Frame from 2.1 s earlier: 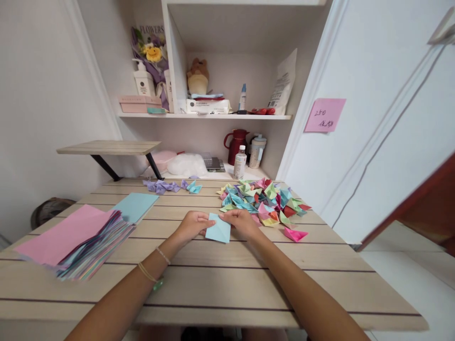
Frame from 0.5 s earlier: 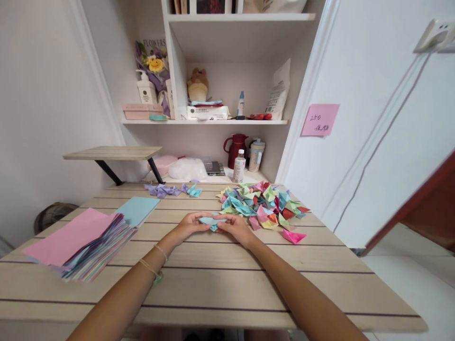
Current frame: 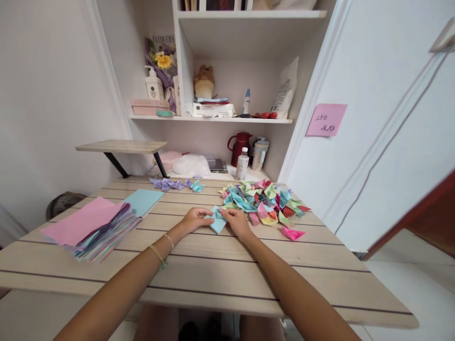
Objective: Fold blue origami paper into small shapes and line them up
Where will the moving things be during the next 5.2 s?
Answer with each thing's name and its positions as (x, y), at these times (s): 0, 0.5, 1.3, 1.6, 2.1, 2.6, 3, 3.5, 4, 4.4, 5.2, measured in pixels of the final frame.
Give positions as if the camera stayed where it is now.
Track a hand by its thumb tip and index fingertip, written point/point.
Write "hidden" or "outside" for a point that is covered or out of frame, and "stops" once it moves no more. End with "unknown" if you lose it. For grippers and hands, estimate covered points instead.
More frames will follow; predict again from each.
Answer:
light blue origami paper: (218, 221) (216, 220) (216, 219) (216, 221) (216, 222) (215, 216) (211, 214) (213, 218) (214, 221) stops
left hand: (214, 222)/(214, 217) (213, 218)/(212, 219) (213, 217)/(211, 212) (215, 218)/(213, 216) (215, 219)/(213, 218) (212, 218)/(212, 212) (204, 211)/(204, 204) (211, 224)/(212, 212) (216, 220)/(212, 216) (215, 217)/(211, 214) (218, 221)/(211, 206)
right hand: (221, 211)/(222, 220) (221, 213)/(221, 217) (222, 214)/(222, 211) (220, 218)/(221, 213) (219, 220)/(218, 215) (224, 211)/(220, 209) (223, 215)/(218, 207) (221, 216)/(218, 213) (220, 214)/(219, 214) (219, 217)/(219, 209) (220, 217)/(220, 213)

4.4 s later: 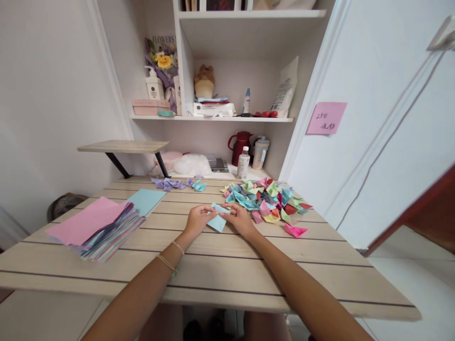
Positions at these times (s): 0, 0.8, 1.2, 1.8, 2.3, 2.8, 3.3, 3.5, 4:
light blue origami paper: (218, 219) (219, 219) (217, 221) (228, 225) (222, 200) (219, 209) stops
left hand: (218, 215)/(214, 213) (221, 219)/(214, 204) (215, 211)/(214, 212) (217, 218)/(217, 222) (215, 209)/(215, 210) (215, 213)/(214, 207) (217, 220)/(217, 212) (218, 217)/(217, 215) (218, 217)/(215, 207)
right hand: (223, 215)/(222, 208) (224, 215)/(223, 212) (223, 215)/(223, 216) (229, 207)/(228, 213) (227, 208)/(227, 211) (228, 212)/(226, 208) (226, 219)/(225, 214) (226, 216)/(226, 214) (227, 211)/(229, 214)

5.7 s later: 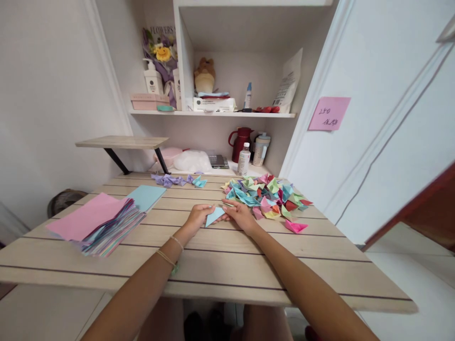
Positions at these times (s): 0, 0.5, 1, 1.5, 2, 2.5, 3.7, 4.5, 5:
light blue origami paper: (214, 215) (215, 207) (218, 209) (217, 207) (220, 208) (217, 207) (213, 208) stops
left hand: (218, 208)/(219, 212) (212, 202)/(216, 204) (215, 206)/(215, 205) (213, 205)/(212, 203) (215, 208)/(212, 207) (221, 212)/(221, 206) (218, 212)/(219, 207) stops
right hand: (224, 209)/(221, 201) (222, 211)/(222, 212) (223, 210)/(221, 208) (224, 210)/(221, 208) (226, 209)/(224, 209) (224, 212)/(220, 209) (222, 215)/(216, 212) stops

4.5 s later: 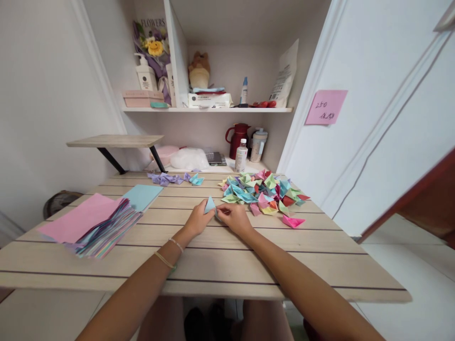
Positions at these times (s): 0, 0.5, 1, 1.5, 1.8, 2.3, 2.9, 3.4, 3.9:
light blue origami paper: (210, 207) (210, 206) (211, 206) (217, 209) (218, 209) (219, 208) (221, 210) (220, 214) (215, 211)

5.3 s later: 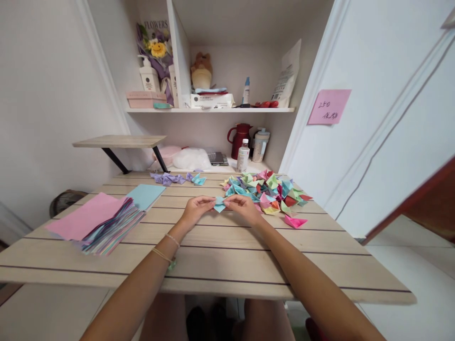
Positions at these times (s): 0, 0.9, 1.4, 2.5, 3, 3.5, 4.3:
left hand: (215, 205)/(215, 201) (216, 204)/(217, 201) (219, 209)/(219, 204) (219, 209)/(218, 206) (212, 201)/(213, 200) (216, 204)/(216, 204) (220, 212)/(217, 211)

